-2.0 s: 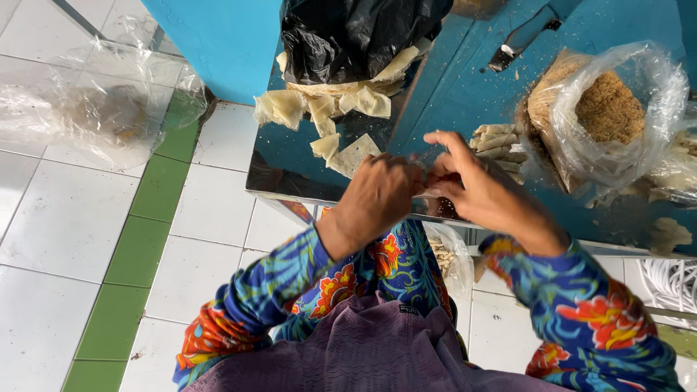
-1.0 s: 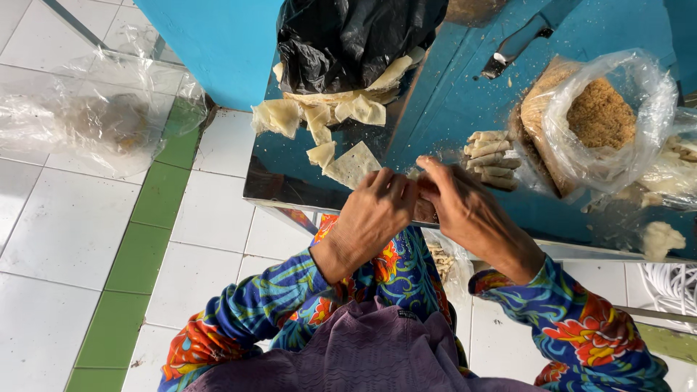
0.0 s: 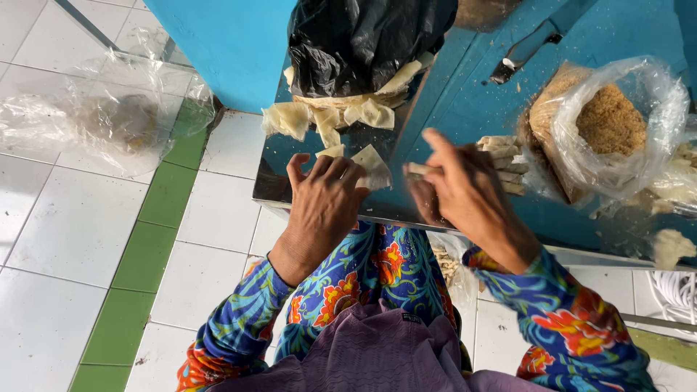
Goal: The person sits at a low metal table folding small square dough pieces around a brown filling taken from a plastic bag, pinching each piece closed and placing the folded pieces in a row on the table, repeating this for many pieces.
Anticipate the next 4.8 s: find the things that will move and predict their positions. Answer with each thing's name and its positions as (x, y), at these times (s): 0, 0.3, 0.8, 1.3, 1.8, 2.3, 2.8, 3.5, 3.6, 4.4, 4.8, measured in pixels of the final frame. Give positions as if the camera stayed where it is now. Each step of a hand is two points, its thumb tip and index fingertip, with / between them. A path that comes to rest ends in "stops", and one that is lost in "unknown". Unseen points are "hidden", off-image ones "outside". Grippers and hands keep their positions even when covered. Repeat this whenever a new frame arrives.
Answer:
small rolled dough piece: (419, 170) (465, 181) (438, 199) (440, 201) (521, 174) stops
square dough wrapper: (370, 168) (370, 168) (370, 168) (370, 168) (367, 170) (407, 148) (429, 197) (426, 201) (424, 201) (414, 206) (414, 201)
left hand: (363, 191)/(359, 181) (388, 176)/(388, 159) (428, 201)/(441, 187) (417, 196)/(442, 186) (359, 173)/(358, 166) (406, 146)/(409, 133) (401, 222)/(412, 203) (389, 222)/(405, 206) stops
right hand: (427, 174)/(426, 130) (480, 189)/(495, 143) (444, 207)/(448, 160) (453, 209)/(460, 158) (413, 184)/(410, 142) (444, 130)/(443, 92) (675, 259)/(646, 217) (552, 239)/(505, 210) (510, 228)/(461, 201) (453, 197)/(418, 175) (458, 224)/(420, 202)

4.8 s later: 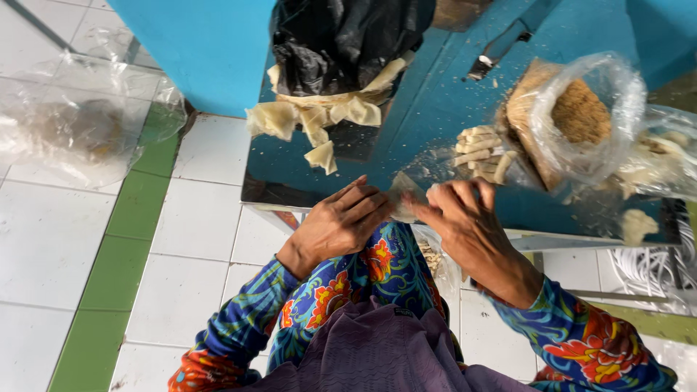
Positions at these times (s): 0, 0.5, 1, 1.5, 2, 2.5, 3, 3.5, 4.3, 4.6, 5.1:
square dough wrapper: (405, 196) (408, 197) (409, 198) (405, 195) (412, 195) (413, 193) (414, 193) (406, 187) (403, 183) (403, 181) (402, 178)
left hand: (379, 219)/(393, 202) (386, 226)/(389, 204) (384, 221)/(390, 211) (389, 219)/(390, 207) (385, 222)/(397, 202) (398, 224)/(405, 204) (394, 220)/(407, 203) (394, 220)/(407, 203) (394, 207)/(398, 195) (399, 198)/(403, 191) (389, 201)/(397, 184)
right hand: (444, 217)/(407, 197) (561, 119)/(553, 94) (563, 117)/(584, 92) (427, 202)/(407, 181) (438, 195)/(436, 169) (442, 196)/(434, 166) (435, 210)/(432, 163) (445, 200)/(419, 170) (419, 200)/(406, 154) (422, 197)/(405, 160) (415, 200)/(412, 166)

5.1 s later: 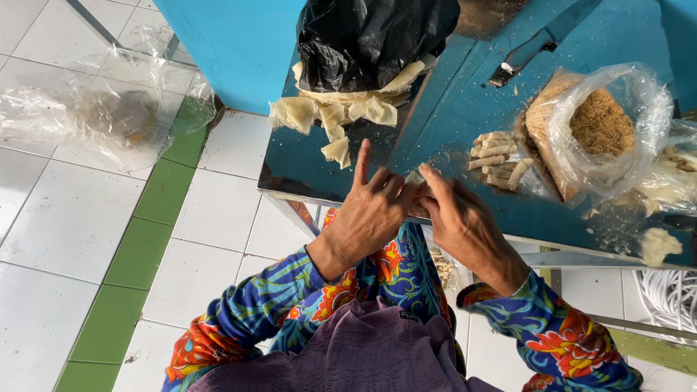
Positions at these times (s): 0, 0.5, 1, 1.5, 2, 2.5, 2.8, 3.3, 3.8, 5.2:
square dough wrapper: (415, 180) (414, 178) (460, 171) (513, 164) hidden hidden hidden hidden hidden hidden
bunch of rolled dough pieces: (498, 160) (498, 160) (498, 160) (498, 160) (507, 164) (517, 163) (519, 147) (543, 163) (549, 161) (512, 304)
left hand: (401, 202)/(410, 185) (398, 199)/(402, 189) (405, 188)/(410, 156) (446, 172)/(453, 115) (479, 180)/(503, 137) (509, 151)/(509, 127) (517, 144)/(502, 114) (506, 114)/(548, 133) (478, 186)/(485, 163) (518, 224)/(525, 217)
right hand: (427, 203)/(426, 168) (423, 198)/(426, 155) (436, 206)/(430, 159) (516, 166)/(536, 129) (492, 186)/(526, 125) (498, 169)/(525, 133) (537, 157)/(536, 127) (598, 167)/(592, 149) (603, 155)/(585, 132) (535, 286)/(519, 278)

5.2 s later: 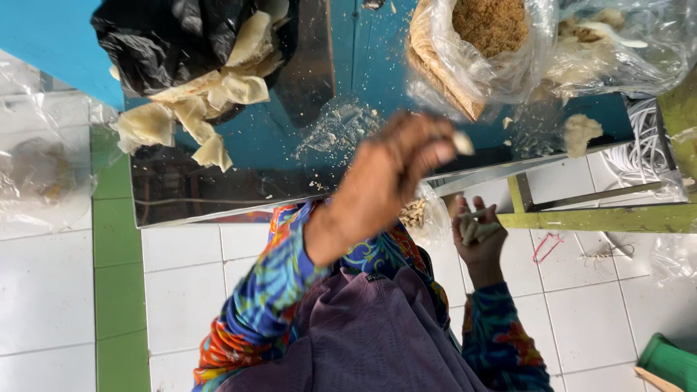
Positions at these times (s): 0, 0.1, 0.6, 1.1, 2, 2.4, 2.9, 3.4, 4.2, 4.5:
bunch of rolled dough pieces: (475, 226) (465, 222) (432, 209) hidden hidden hidden hidden hidden hidden hidden
black plastic bag: (180, 39) (180, 39) (180, 39) (180, 39) outside outside outside outside stops
stack of dough wrappers: hidden hidden hidden hidden (262, 41) (272, 41) (313, 54) (367, 75) (365, 184) (369, 83)
left hand: (438, 159)/(444, 149) (471, 223)/(480, 217) (425, 188)/(424, 190) (424, 270)/(434, 264) outside outside (196, 7)/outside (254, 92)/(277, 53) (189, 125)/(232, 74) (235, 136)/(263, 113)
right hand: (495, 200)/(478, 198) (479, 195)/(467, 205) (449, 169)/(446, 166) (444, 227)/(434, 228) (290, 35)/(256, 21) (289, 51)/(249, 1) (324, 76)/(307, 25) (374, 91)/(376, 49) (375, 175)/(364, 145) (394, 114)/(379, 56)

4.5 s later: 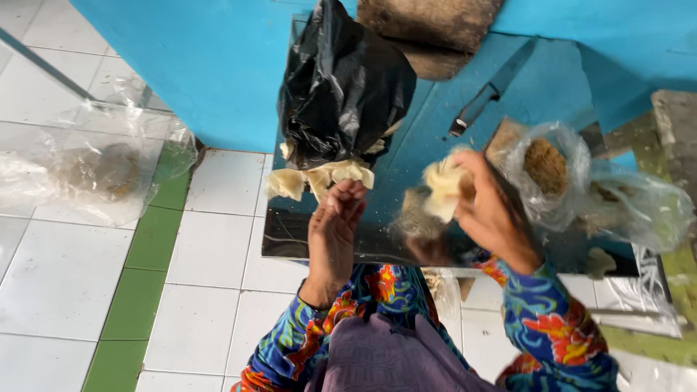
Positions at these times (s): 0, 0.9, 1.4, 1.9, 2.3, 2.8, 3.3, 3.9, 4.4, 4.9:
stack of dough wrappers: (444, 186) (400, 230) (350, 215) (341, 213) stops
square dough wrapper: hidden hidden (449, 218) (422, 240) (411, 249) (417, 252) stops
left hand: (333, 199)/(353, 184) (379, 222)/(388, 201) (341, 221)/(322, 193) (405, 280)/(408, 252) (395, 279)/(402, 255) (393, 280)/(407, 261) (403, 277)/(410, 262) (392, 277)/(404, 258) stops
right hand: (455, 210)/(453, 167) (421, 224)/(422, 198) (468, 224)/(473, 214) (595, 308)/(587, 260) (570, 315)/(577, 273) (501, 270)/(474, 249) (444, 249)/(433, 228) (544, 189)/(543, 163) (518, 182)/(525, 158) (537, 177)/(560, 151)

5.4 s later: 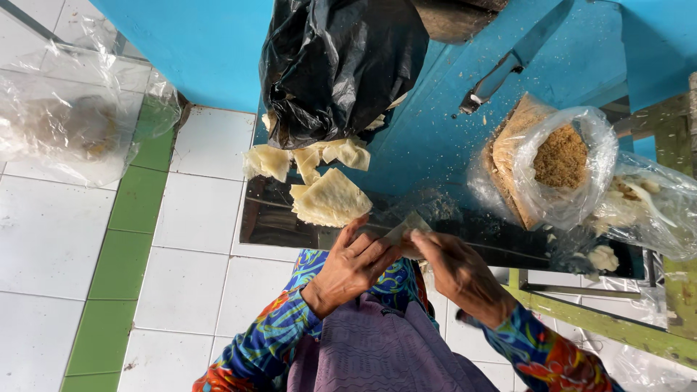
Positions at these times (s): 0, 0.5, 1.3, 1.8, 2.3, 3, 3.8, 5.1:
square dough wrapper: (411, 232) (416, 236) (419, 233) (414, 229) (411, 226) (413, 226) (444, 196) (469, 196)
left hand: (386, 262)/(400, 246) (387, 265)/(400, 248) (404, 247)/(407, 233) (403, 246)/(405, 237) (395, 257)/(402, 239) (394, 252)/(397, 232) (339, 247)/(341, 215) (386, 258)/(404, 235)
right hand: (436, 252)/(422, 232) (443, 244)/(445, 211) (424, 243)/(427, 197) (423, 243)/(422, 202) (424, 250)/(424, 226) (426, 243)/(428, 215) (449, 197)/(467, 155) (457, 228)/(429, 198)

